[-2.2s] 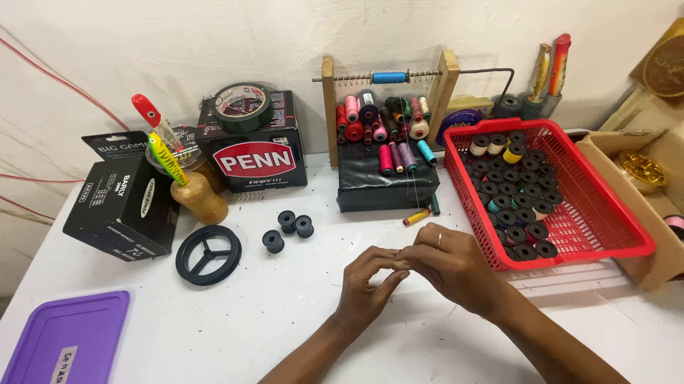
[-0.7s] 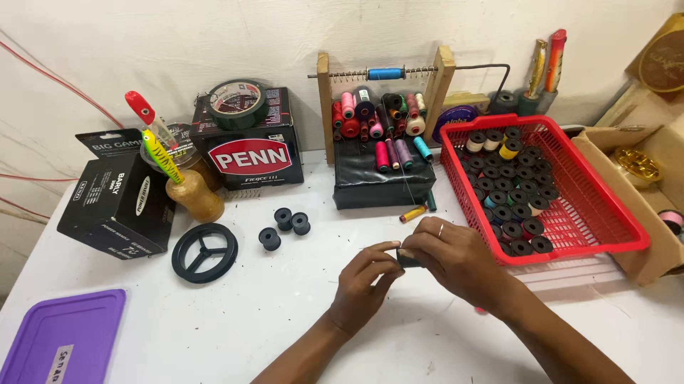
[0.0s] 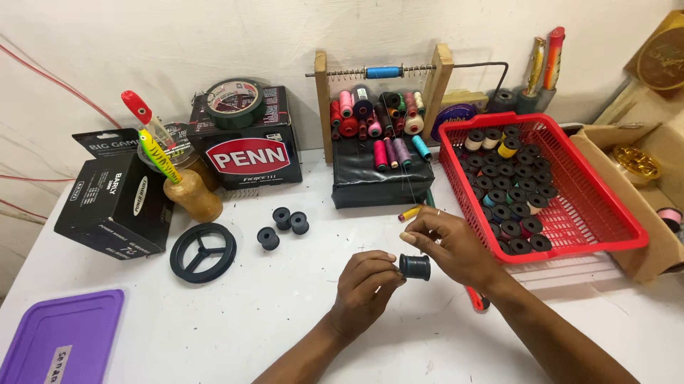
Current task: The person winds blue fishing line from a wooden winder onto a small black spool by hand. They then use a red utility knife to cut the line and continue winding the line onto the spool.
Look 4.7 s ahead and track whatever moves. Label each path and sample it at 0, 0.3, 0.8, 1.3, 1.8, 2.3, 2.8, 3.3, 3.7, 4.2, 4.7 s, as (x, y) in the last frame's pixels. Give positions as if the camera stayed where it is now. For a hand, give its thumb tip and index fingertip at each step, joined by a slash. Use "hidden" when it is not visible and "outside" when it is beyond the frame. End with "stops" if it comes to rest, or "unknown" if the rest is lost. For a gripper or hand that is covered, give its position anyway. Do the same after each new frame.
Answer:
small black spool: (415, 267) (405, 259) (391, 241) (415, 265) (387, 240) (396, 245) (399, 246) (384, 227) (408, 253) (431, 277) (385, 228)
left hand: (401, 275)/(399, 276) (393, 266)/(389, 269) (382, 253)/(379, 255) (401, 271)/(397, 274) (377, 248)/(374, 253) (382, 257)/(372, 224) (394, 257)/(389, 228) (380, 241)/(372, 216) (400, 265)/(399, 237) (420, 285)/(420, 261) (380, 242)/(372, 212)
right hand: (404, 235)/(408, 243) (397, 266)/(390, 260) (393, 265)/(399, 264) (402, 239)/(404, 246) (391, 254)/(382, 266) (397, 246)/(390, 254) (404, 246)/(394, 245) (388, 270)/(388, 270) (419, 265)/(422, 264) (421, 227)/(426, 231) (389, 272)/(389, 271)

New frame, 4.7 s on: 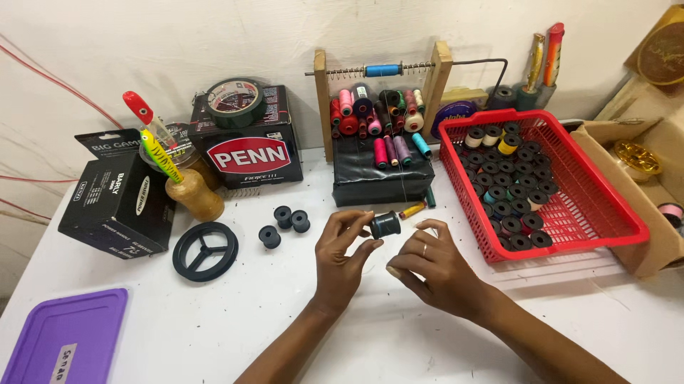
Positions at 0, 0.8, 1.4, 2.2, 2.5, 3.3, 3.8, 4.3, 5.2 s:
small black spool: (385, 225) (429, 271) (384, 227) (426, 266) (394, 234) (424, 264) (399, 235) (429, 272) (419, 261)
left hand: (380, 239)/(371, 210) (419, 283)/(423, 254) (378, 239)/(372, 214) (415, 275)/(414, 251) (386, 246)/(380, 221) (412, 272)/(410, 247) (391, 246)/(387, 221) (414, 276)/(420, 258) (402, 265)/(410, 250)
right hand: (389, 269)/(389, 267) (432, 227)/(439, 226) (388, 259)/(391, 261) (417, 230)/(422, 230) (391, 260)/(390, 255) (409, 240)/(405, 239) (406, 262)/(414, 264) (423, 231)/(427, 231) (419, 232)/(425, 233)

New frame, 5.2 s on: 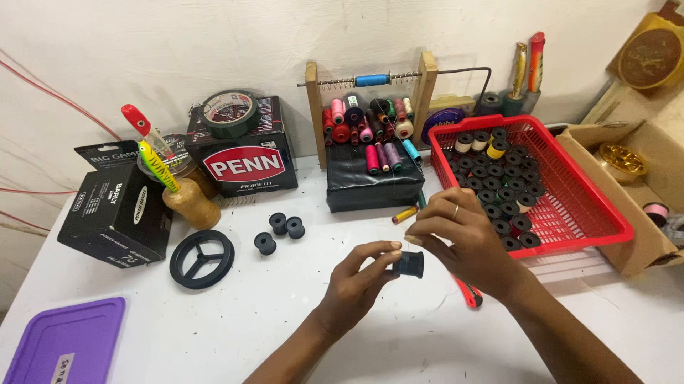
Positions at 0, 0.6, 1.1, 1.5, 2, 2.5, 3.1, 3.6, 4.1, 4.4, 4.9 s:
small black spool: (408, 263) (385, 242) (410, 273) (413, 277) (384, 242) (404, 261) (410, 270) (408, 270) (408, 263) (402, 258) (410, 268)
left hand: (393, 269)/(399, 253) (371, 249)/(372, 235) (396, 277)/(401, 266) (401, 278)/(403, 270) (372, 252)/(373, 240) (387, 267)/(394, 256) (393, 275)/(399, 270) (391, 281)/(398, 276) (402, 273)/(399, 246) (395, 265)/(394, 239) (405, 275)/(404, 252)
right hand: (406, 235)/(412, 236) (383, 274)/(390, 275) (405, 244)/(409, 244) (401, 237)/(407, 238) (384, 273)/(389, 275) (403, 255)/(407, 256) (403, 248)/(400, 262) (410, 269)/(400, 266) (405, 279)/(407, 246) (408, 281)/(411, 245) (420, 259)/(421, 260)

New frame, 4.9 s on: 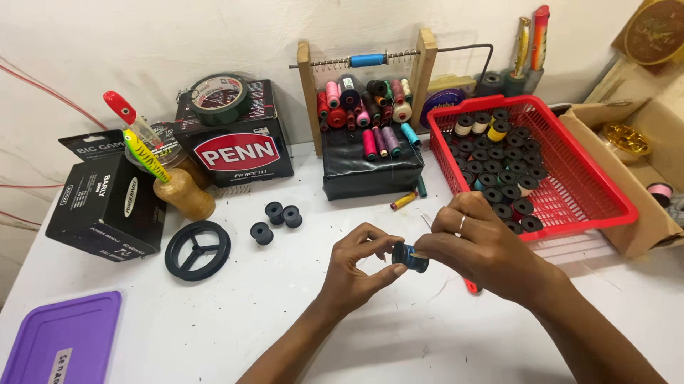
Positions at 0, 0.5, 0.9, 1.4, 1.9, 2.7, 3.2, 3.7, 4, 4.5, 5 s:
small black spool: (409, 257) (408, 252) (389, 232) (415, 261) (380, 228) (399, 248) (403, 253) (405, 258) (392, 240) (420, 275) (392, 240)
left hand: (404, 264)/(404, 241) (397, 259)/(405, 234) (382, 242)/(379, 217) (405, 271)/(404, 242) (371, 239)/(366, 212) (387, 263)/(385, 229) (392, 262)/(391, 236) (384, 254)/(389, 243) (374, 245)/(378, 230) (402, 276)/(403, 262) (372, 246)/(373, 227)
right hand: (420, 248)/(421, 248) (404, 236)/(402, 238) (388, 265)/(398, 265) (413, 220)/(417, 219) (384, 269)/(391, 271) (395, 251)/(392, 246) (414, 253)/(420, 250) (403, 250)/(393, 252) (388, 278)/(409, 286) (408, 244)/(408, 243) (396, 277)/(406, 277)

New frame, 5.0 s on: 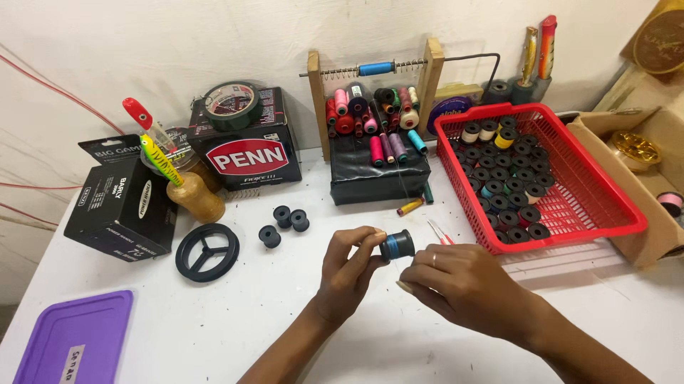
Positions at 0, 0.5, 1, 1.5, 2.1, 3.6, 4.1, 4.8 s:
small black spool: (398, 245) (415, 275) (412, 257) (426, 275) (390, 233) (420, 263) (401, 250) (424, 276)
left hand: (379, 251)/(379, 232) (407, 273)/(407, 265) (414, 271)/(407, 237) (419, 289)/(419, 254) (392, 247)/(380, 220) (418, 277)/(417, 248) (397, 262)/(396, 232) (422, 289)/(424, 262)
right hand: (401, 282)/(411, 282) (419, 256)/(419, 260) (420, 252)/(427, 252) (429, 244)/(436, 240) (402, 275)/(408, 271) (431, 258)/(432, 256) (410, 252)/(406, 249) (441, 241)/(445, 241)

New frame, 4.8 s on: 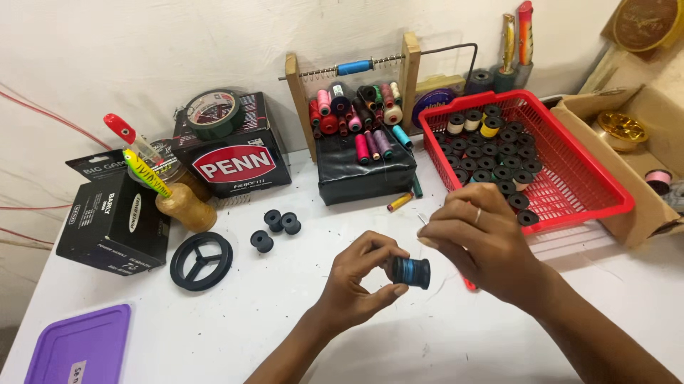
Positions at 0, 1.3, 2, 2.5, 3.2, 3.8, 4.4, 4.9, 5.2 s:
small black spool: (409, 272) (407, 274) (390, 253) (374, 244) (382, 246) (379, 246) (385, 253) (374, 246) (377, 247)
left hand: (407, 284)/(409, 257) (407, 285)/(402, 258) (393, 261)/(388, 240) (369, 248)/(370, 234) (382, 251)/(379, 236) (375, 250)/(377, 239) (386, 257)/(383, 242) (373, 251)/(372, 237) (377, 251)/(373, 237)
right hand: (421, 236)/(425, 236) (407, 231)/(408, 231) (399, 250)/(396, 247) (387, 249)/(386, 248) (387, 228)/(388, 227) (391, 267)/(392, 267) (383, 211)/(385, 209) (389, 249)/(389, 248) (397, 276)/(397, 276)

